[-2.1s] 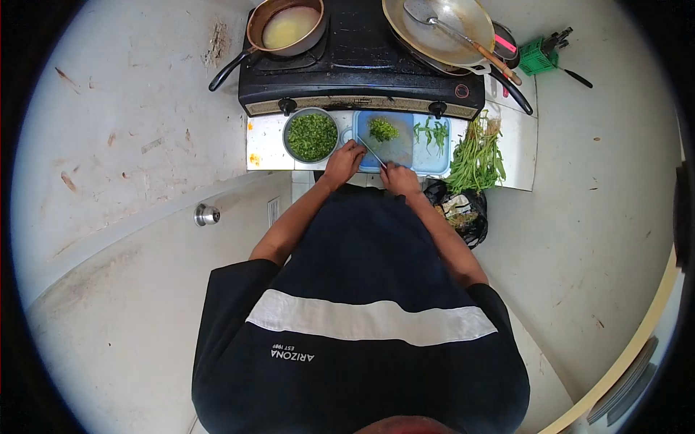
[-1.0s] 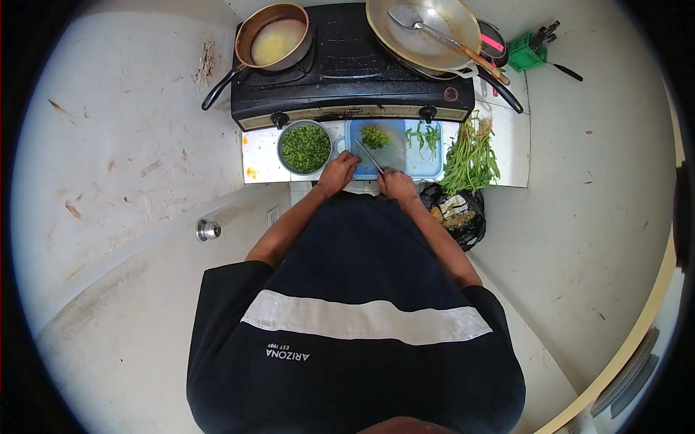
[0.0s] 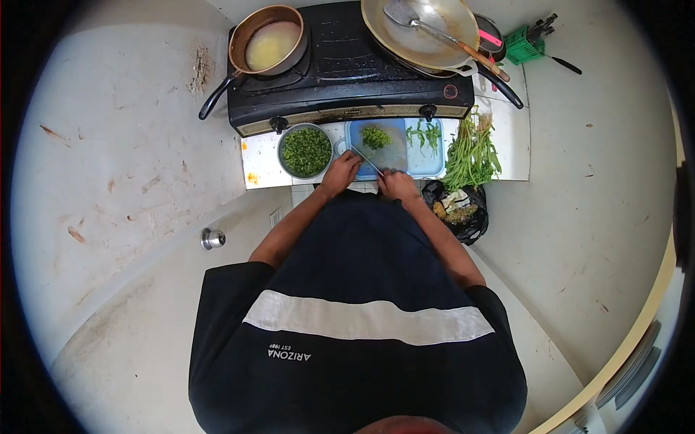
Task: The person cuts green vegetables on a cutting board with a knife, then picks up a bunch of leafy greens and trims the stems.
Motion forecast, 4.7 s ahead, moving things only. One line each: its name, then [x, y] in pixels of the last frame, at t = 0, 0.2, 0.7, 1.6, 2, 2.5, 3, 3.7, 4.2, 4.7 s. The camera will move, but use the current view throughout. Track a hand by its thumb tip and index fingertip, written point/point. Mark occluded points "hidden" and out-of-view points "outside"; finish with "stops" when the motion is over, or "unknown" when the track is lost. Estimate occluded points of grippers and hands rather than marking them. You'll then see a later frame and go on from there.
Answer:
right hand: [379, 176]/[387, 173] [380, 174]/[388, 172] [394, 178]/[402, 176] [383, 176]/[392, 176] [389, 177]/[399, 176] [377, 175]/[389, 174] [379, 179]/[390, 180] [371, 175]/[382, 174] [378, 180]/[388, 179] [372, 176]/[382, 177]

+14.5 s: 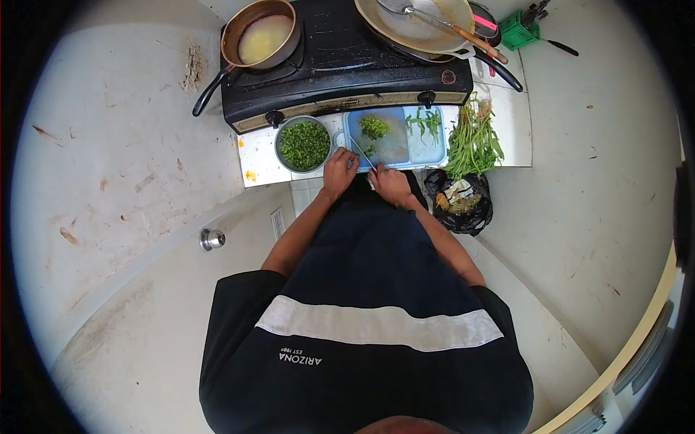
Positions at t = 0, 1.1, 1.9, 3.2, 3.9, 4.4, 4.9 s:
left hand: [356, 157]/[355, 154] [355, 157]/[355, 154] [355, 158]/[355, 155] [355, 159]/[355, 156] [353, 158]/[354, 153] [367, 154]/[371, 138] [367, 152]/[373, 130]
right hand: [370, 169]/[382, 169] [369, 173]/[380, 172] [368, 171]/[379, 171] [368, 169]/[380, 169] [378, 164]/[389, 163] [385, 163]/[392, 155] [386, 162]/[394, 155]

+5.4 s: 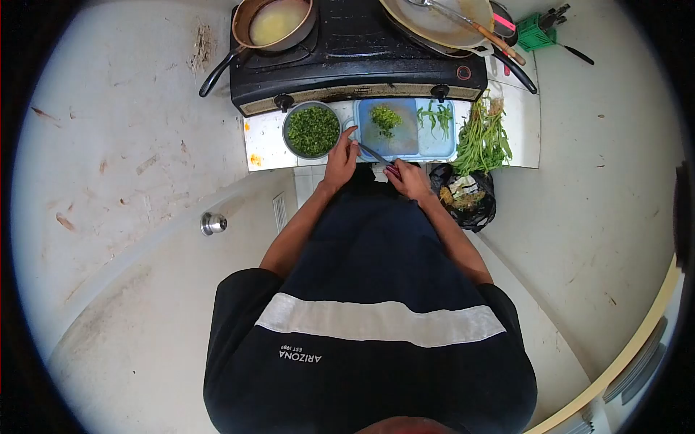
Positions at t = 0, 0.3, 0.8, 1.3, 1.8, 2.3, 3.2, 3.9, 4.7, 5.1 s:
kitchen knife with dark red handle: [376, 155] [381, 152] [386, 139] [393, 135] [404, 122] [447, 142] [465, 147] [467, 152] [469, 150] [472, 148]
left hand: [355, 140]/[355, 125] [356, 148]/[357, 135] [378, 145]/[384, 126] [376, 146]/[384, 118] [373, 145]/[380, 128] [416, 123]/[417, 116] [442, 122]/[446, 120] [448, 127]/[455, 124] [451, 125]/[453, 123] [449, 126]/[449, 124]
right hand: [387, 168]/[398, 166] [389, 164]/[399, 161] [399, 155]/[406, 148] [397, 147]/[402, 151] [409, 135]/[409, 148] [448, 158]/[447, 167] [464, 163]/[460, 172] [466, 166]/[463, 174] [469, 164]/[464, 170] [472, 162]/[467, 169]

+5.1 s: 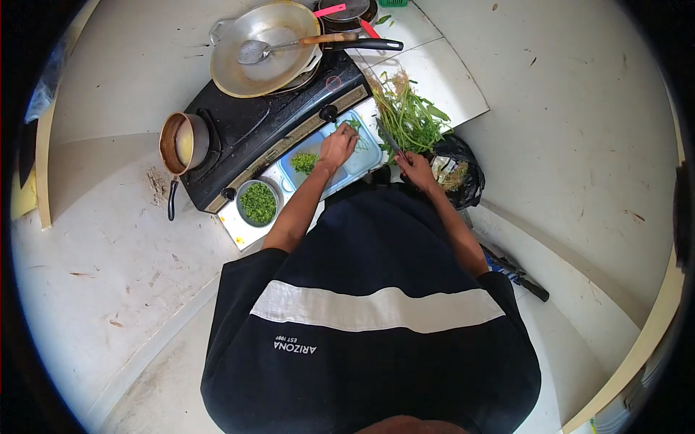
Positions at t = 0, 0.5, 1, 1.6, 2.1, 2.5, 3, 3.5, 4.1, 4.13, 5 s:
kitchen knife with dark red handle: [391, 140] [393, 139] [387, 131] [379, 111] [382, 116] [380, 119] [376, 110] [364, 102] [373, 104] stops
small bunch of leafy green sprigs: [353, 129] [352, 126] [355, 133] [364, 140] [344, 140] [349, 141] [336, 144] [359, 138] [360, 146] [360, 146] [353, 154]
left hand: [356, 136]/[357, 133] [363, 136]/[362, 133] [352, 121]/[354, 119] [365, 134]/[367, 132] [346, 139]/[349, 133] [352, 146]/[355, 143] [338, 141]/[341, 137] [356, 134]/[358, 132] [362, 139]/[365, 138] [362, 139]/[365, 138] [349, 141]/[358, 147]
right hand: [396, 154]/[400, 161] [398, 154]/[402, 161] [393, 148]/[396, 155] [376, 134]/[379, 131] [383, 142]/[386, 138] [382, 145]/[384, 140] [377, 138]/[378, 134] [364, 131]/[367, 126] [369, 130]/[374, 126] [369, 130]/[374, 126] [365, 136]/[370, 130]

